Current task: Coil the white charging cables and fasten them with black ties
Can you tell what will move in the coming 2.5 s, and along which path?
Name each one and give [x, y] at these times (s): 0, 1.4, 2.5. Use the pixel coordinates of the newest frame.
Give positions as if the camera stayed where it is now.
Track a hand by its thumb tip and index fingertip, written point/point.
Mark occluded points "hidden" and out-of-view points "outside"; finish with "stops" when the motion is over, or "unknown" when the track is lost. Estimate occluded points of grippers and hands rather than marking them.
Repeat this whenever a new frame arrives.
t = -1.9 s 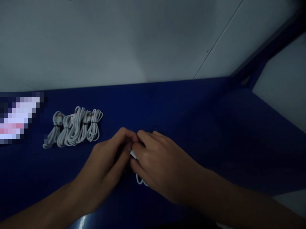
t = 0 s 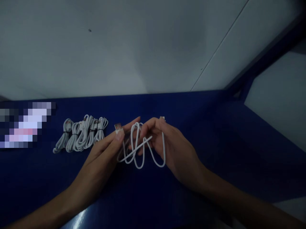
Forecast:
left hand: [124, 132]/[134, 122] [122, 129]/[140, 120] [122, 130]/[144, 124]
right hand: [156, 114]/[143, 139] [140, 131]/[137, 141] [147, 128]/[142, 150]

